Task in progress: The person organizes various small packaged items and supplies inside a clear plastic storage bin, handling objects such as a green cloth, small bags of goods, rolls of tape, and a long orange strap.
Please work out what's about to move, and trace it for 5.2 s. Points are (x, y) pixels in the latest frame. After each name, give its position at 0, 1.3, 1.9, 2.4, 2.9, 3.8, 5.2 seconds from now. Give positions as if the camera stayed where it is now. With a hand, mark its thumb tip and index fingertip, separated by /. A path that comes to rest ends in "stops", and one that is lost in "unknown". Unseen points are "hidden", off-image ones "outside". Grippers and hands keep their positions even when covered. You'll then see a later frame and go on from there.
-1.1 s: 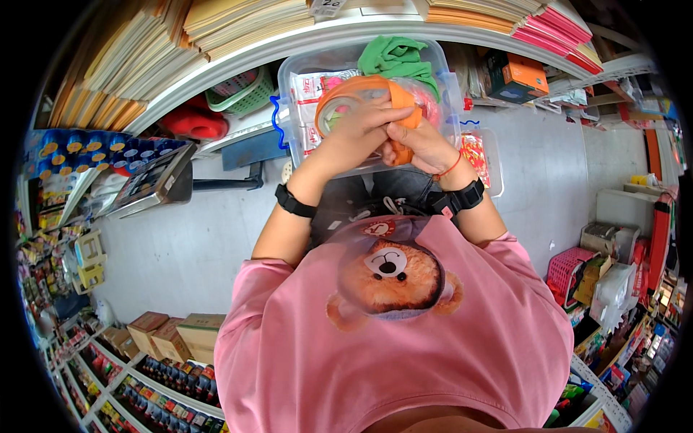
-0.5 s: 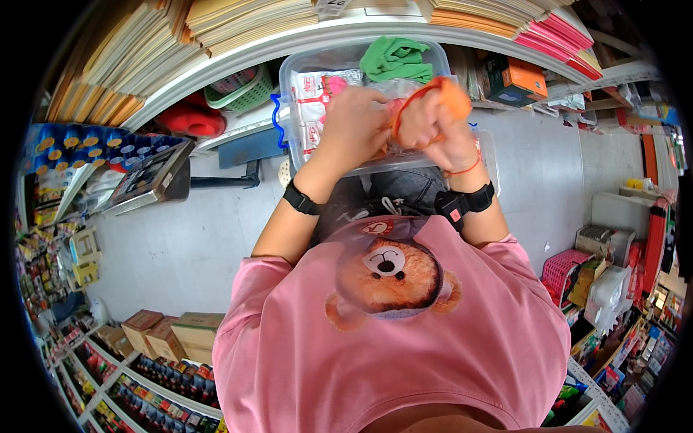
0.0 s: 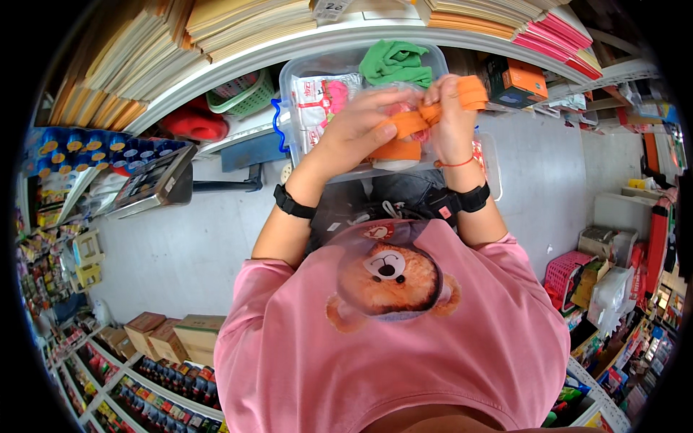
long orange strap: (439, 108) (441, 75) (409, 101) (439, 88) (415, 80) (428, 107) (459, 139)
clear plastic storage bin with blue latches: (368, 106) (369, 112) (365, 78) (368, 75) (356, 78) (377, 101) (411, 130)
left hand: (400, 132)/(407, 129) (333, 128)/(328, 122) (331, 107)/(329, 83) (323, 97)/(319, 74) (321, 112)/(323, 95) (324, 117)/(315, 104) (359, 135)/(348, 119)
right hand: (451, 81)/(438, 90) (450, 88)/(440, 90) (411, 116)/(411, 119) (445, 102)/(441, 100) (407, 93)/(407, 93) (452, 106)/(446, 110) (475, 152)/(469, 149)

